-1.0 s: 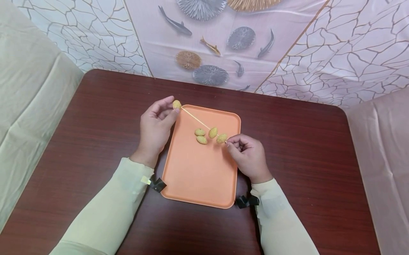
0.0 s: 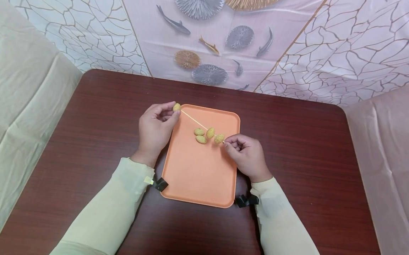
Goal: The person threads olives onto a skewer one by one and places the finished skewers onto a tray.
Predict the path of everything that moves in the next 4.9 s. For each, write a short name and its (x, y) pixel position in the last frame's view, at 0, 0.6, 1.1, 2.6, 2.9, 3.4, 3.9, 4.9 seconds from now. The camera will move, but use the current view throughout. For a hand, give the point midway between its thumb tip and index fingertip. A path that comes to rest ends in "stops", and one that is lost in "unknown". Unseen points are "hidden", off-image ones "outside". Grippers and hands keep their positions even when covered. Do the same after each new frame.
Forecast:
green olive: (177, 107) (179, 109) (181, 111) (187, 116) (189, 116) (190, 118) (192, 119) (197, 123)
left hand: (182, 107) (185, 109) (187, 111) (193, 117) (194, 117) (197, 119) (199, 121) (203, 124)

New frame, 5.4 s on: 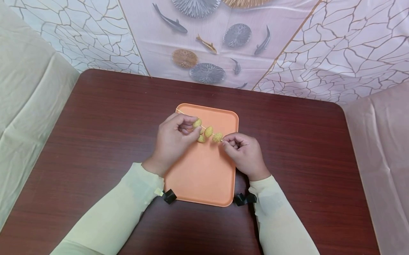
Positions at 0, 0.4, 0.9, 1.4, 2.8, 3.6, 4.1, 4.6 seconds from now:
green olive: (197, 123) (199, 125) (200, 126) (201, 125) (204, 120) (205, 120) (204, 122) (202, 124)
green olive: (201, 140) (201, 140) (201, 140) (201, 140) (199, 138) (192, 121) (180, 110) (173, 103)
left hand: (204, 125) (205, 126) (206, 127) (207, 125) (203, 141) (198, 124) (187, 110) (178, 102)

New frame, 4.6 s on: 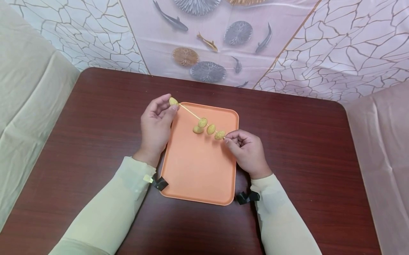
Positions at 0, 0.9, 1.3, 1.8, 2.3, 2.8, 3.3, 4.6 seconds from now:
green olive: (173, 102) (174, 102) (175, 103) (177, 106) (180, 107) (182, 109) (185, 111) (191, 115)
left hand: (178, 101) (180, 102) (180, 103) (182, 106) (185, 107) (188, 109) (191, 113) (197, 117)

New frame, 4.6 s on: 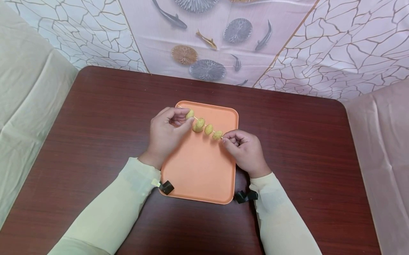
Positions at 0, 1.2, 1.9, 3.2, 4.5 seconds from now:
wooden skewer with olives: (201, 123) (201, 122) (210, 113) (207, 116) (202, 121)
green olive: (201, 123) (201, 122) (210, 113) (207, 115) (202, 122)
green olive: (190, 114) (192, 115) (202, 105) (198, 108) (193, 116)
green olive: (197, 128) (197, 128) hidden (193, 118) (173, 100)
left hand: (197, 115) (199, 116) (208, 131) (200, 118) (177, 99)
right hand: (226, 139) (227, 138) (233, 132) (230, 134) (228, 138)

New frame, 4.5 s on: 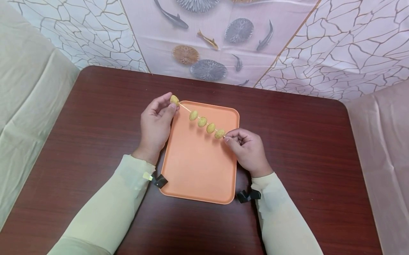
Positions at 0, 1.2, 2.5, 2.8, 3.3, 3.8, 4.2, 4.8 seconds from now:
wooden skewer with olives: (203, 121) (203, 121) (202, 122) (202, 121) (202, 121) (202, 121) (204, 118) (219, 129)
green olive: (203, 122) (202, 121) (201, 122) (202, 121) (202, 121) (202, 120) (204, 118) (218, 127)
green olive: (194, 115) (194, 115) (193, 115) (193, 114) (194, 114) (194, 114) (195, 111) (211, 122)
green olive: (174, 100) (175, 99) (183, 105) (186, 107) (187, 107) (188, 108) (189, 106) (206, 117)
left hand: (179, 99) (179, 99) (188, 105) (191, 107) (192, 108) (192, 108) (191, 108) (192, 112)
right hand: (228, 138) (228, 138) (227, 138) (227, 138) (227, 138) (227, 138) (229, 135) (242, 146)

